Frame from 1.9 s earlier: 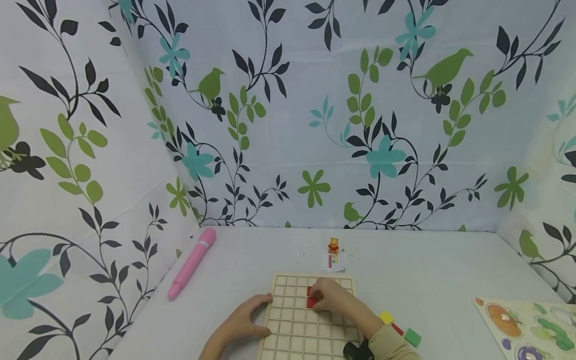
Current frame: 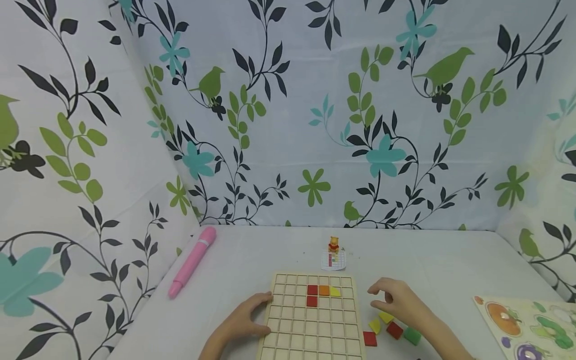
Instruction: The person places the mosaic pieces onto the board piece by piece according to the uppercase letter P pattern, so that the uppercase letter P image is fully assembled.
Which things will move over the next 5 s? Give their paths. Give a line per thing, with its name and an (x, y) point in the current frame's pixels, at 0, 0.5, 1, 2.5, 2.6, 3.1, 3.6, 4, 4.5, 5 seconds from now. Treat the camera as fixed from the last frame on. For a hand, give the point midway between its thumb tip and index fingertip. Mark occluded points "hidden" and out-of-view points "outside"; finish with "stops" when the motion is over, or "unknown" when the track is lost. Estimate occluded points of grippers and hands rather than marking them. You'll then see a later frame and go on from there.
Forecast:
red square tile: (394, 330) (394, 330) (395, 333) (390, 323) (389, 321) (382, 314) (368, 306) (359, 303) (330, 302) (316, 311)
right hand: (362, 298) (372, 310) (385, 324) (385, 326) (384, 324) (376, 315) (362, 307) (354, 304) (326, 304) (311, 312)

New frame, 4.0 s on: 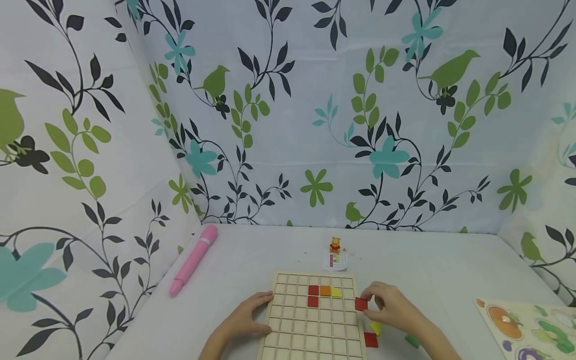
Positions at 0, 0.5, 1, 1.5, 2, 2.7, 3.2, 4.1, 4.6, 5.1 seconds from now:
red square tile: (361, 304) (332, 303) (318, 312) (313, 313) stops
right hand: (356, 305) (327, 305) (312, 312) (308, 314) (307, 314) (307, 314) (308, 314) (337, 296) (353, 310) (357, 326)

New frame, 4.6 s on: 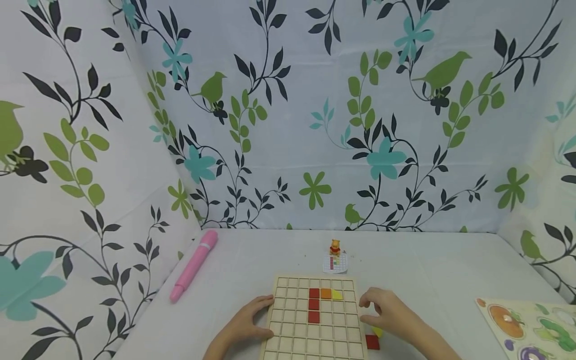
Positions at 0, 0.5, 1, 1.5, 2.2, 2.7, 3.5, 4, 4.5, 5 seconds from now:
red square tile: (373, 342) (373, 342) (372, 340) (372, 338) (371, 336) (367, 327) (351, 326) (331, 320) (317, 325) (316, 329)
right hand: (353, 312) (358, 328) (361, 335) (362, 339) (362, 337) (356, 329) (340, 327) (320, 322) (308, 325) (307, 331)

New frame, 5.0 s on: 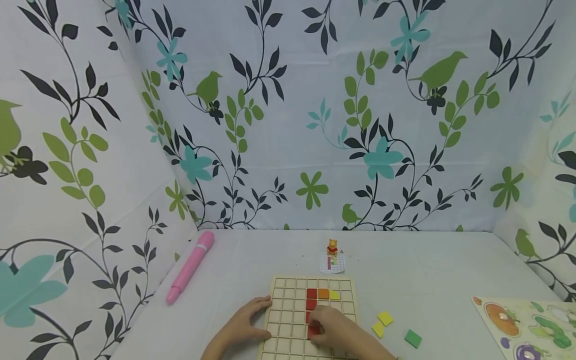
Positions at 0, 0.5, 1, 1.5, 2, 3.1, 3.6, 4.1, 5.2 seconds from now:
right hand: (305, 333) (303, 332) (302, 333) (302, 333) (312, 320) (358, 353) outside unknown

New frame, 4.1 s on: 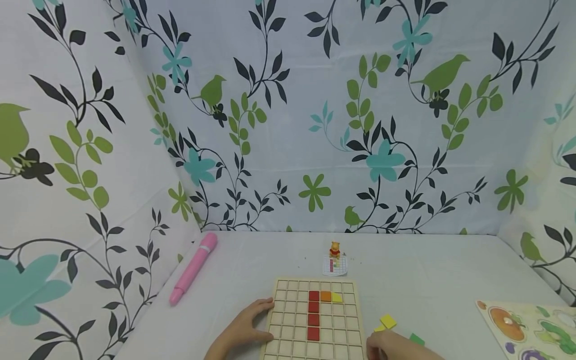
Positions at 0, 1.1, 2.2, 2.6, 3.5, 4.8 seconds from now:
red square tile: hidden (344, 338) (314, 335) (313, 343) stops

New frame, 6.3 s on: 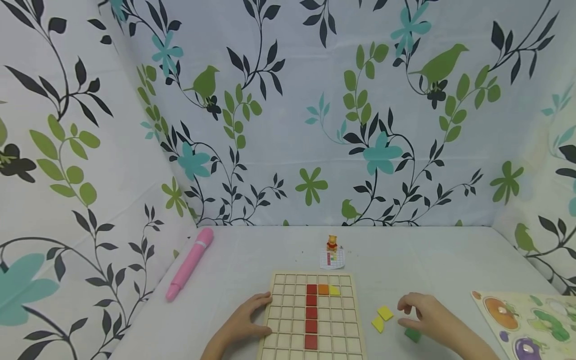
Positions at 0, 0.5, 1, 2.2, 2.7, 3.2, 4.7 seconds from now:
green square tile: (412, 334) (413, 332) (412, 331) (387, 308) (372, 294) (348, 290) (325, 313)
right hand: (391, 316) (404, 335) (409, 332) (381, 308) (366, 295) (342, 290) (320, 314)

